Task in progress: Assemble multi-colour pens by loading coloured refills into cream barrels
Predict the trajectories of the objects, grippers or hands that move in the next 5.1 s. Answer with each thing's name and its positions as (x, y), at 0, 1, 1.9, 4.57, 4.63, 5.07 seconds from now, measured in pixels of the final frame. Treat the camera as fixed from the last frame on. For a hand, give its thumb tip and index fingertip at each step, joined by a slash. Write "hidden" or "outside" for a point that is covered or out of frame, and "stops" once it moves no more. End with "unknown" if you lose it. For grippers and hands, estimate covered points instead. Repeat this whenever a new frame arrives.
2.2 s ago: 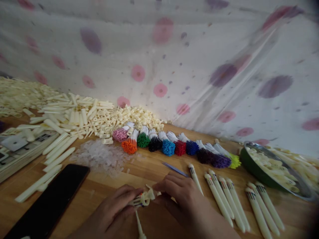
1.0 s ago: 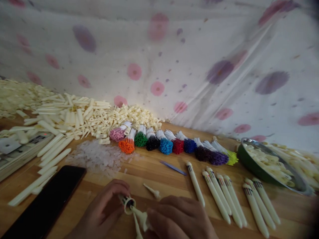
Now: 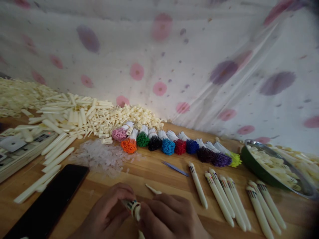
cream multi-colour pen with refills: (131, 206) (132, 210) (134, 205) (134, 195) (135, 199) (137, 205)
cream pen plunger cap: (138, 212) (136, 216) (140, 206) (143, 184) (145, 188) (149, 192)
left hand: (127, 207)/(134, 204) (126, 207)/(138, 204) (122, 209)/(137, 198) (132, 199)/(140, 184) (134, 201)/(142, 187) (130, 204)/(142, 196)
right hand: (147, 208)/(140, 211) (150, 216)/(142, 221) (145, 203)/(147, 216) (154, 177)/(156, 185) (147, 179)/(153, 189) (150, 182)/(154, 195)

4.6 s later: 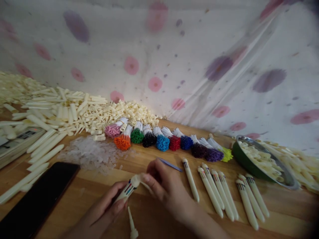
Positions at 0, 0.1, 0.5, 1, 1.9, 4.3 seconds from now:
cream multi-colour pen with refills: (126, 192) (127, 195) (129, 201) (128, 200) (126, 196) (122, 209)
cream pen plunger cap: (136, 180) (137, 184) (141, 188) (139, 187) (136, 187) (132, 211)
left hand: (124, 196)/(132, 180) (126, 198)/(135, 183) (121, 201)/(134, 192) (123, 198)/(137, 189) (125, 202)/(134, 183) (125, 209)/(132, 206)
right hand: (146, 173)/(148, 181) (139, 176)/(145, 185) (142, 178)/(146, 191) (142, 180)/(139, 187) (139, 180)/(142, 187) (144, 209)/(138, 210)

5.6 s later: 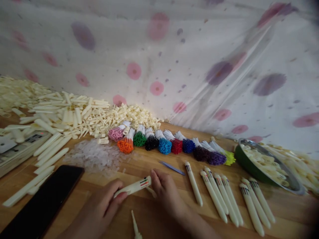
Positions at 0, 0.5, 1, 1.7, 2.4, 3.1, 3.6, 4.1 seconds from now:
cream multi-colour pen with refills: (133, 188) (138, 182) (152, 173) (152, 174) (151, 177) (153, 178) (155, 179) (158, 184)
cream pen plunger cap: (150, 180) (156, 171) (167, 168) (160, 157) (158, 154) (161, 155) (163, 155) (169, 164)
left hand: (124, 192)/(126, 198) (129, 179)/(129, 196) (137, 179)/(142, 181) (152, 184)/(149, 190) (149, 183)/(151, 182) (147, 180)/(152, 193) unknown
right hand: (148, 171)/(154, 186) (157, 165)/(161, 176) (164, 158)/(168, 172) (160, 160)/(148, 166) (165, 160)/(148, 164) (165, 164)/(152, 163) (165, 161)/(151, 163) (174, 153)/(161, 159)

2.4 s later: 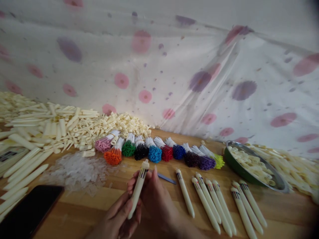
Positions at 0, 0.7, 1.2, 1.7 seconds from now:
cream multi-colour pen with refills: (138, 191) (139, 192) (140, 193) (144, 198)
cream pen plunger cap: (146, 165) (148, 165) (148, 165) (156, 174)
left hand: (135, 199)/(140, 196) (133, 195)/(140, 209) unknown
right hand: (151, 171)/(134, 177) (150, 175)/(137, 175) (150, 173)/(137, 175) (160, 163)/(147, 170)

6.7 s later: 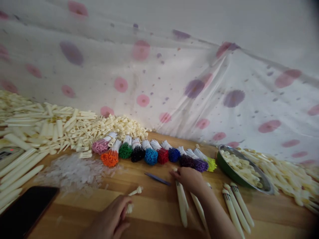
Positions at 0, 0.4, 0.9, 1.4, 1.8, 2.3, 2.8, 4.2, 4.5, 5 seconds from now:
cream multi-colour pen with refills: (181, 201) (181, 195) (179, 193) (176, 190) stops
cream pen plunger cap: (130, 208) (115, 208) (97, 207) (97, 207) (108, 200) (121, 192) (129, 181) stops
cream multi-colour pen: (185, 197) (189, 193) (182, 183) stops
empty cream pen barrel: hidden hidden hidden (17, 161) (80, 167) (99, 181) (100, 186) (111, 196) (112, 199) (117, 202)
left hand: (124, 221)/(134, 205) (121, 201)/(125, 193) unknown
right hand: (172, 172)/(178, 181) (173, 163)/(178, 171) (158, 170)/(160, 177) (145, 185)/(146, 186) outside (122, 194)/(121, 189) (121, 136)/(124, 133) (132, 192)/(125, 186) (131, 194)/(122, 188) (128, 193)/(131, 197)

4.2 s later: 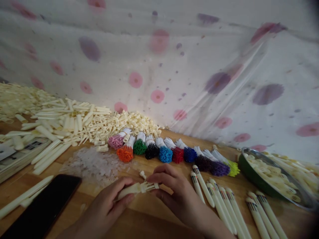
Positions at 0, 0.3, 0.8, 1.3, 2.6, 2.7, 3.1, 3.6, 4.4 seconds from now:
empty cream pen barrel: (129, 191) (131, 194) (135, 198) (135, 214) (139, 216) (139, 214) (139, 204) (134, 204) (134, 195)
cream slotted pen top section: (150, 187) (148, 190) (149, 191) (150, 199) (152, 199) (151, 199) (150, 194) (150, 191) (152, 184)
left hand: (132, 193)/(137, 184) (135, 197)/(139, 190) (139, 200)/(143, 202) (142, 200)/(139, 224) (143, 198)/(144, 224) unknown
right hand: (152, 190)/(145, 184) (151, 193)/(142, 185) (147, 191)/(149, 195) (153, 199)/(147, 197) (150, 189)/(157, 200) (149, 187)/(159, 199) (150, 176)/(160, 195) (151, 172)/(160, 191) (153, 169)/(160, 187)

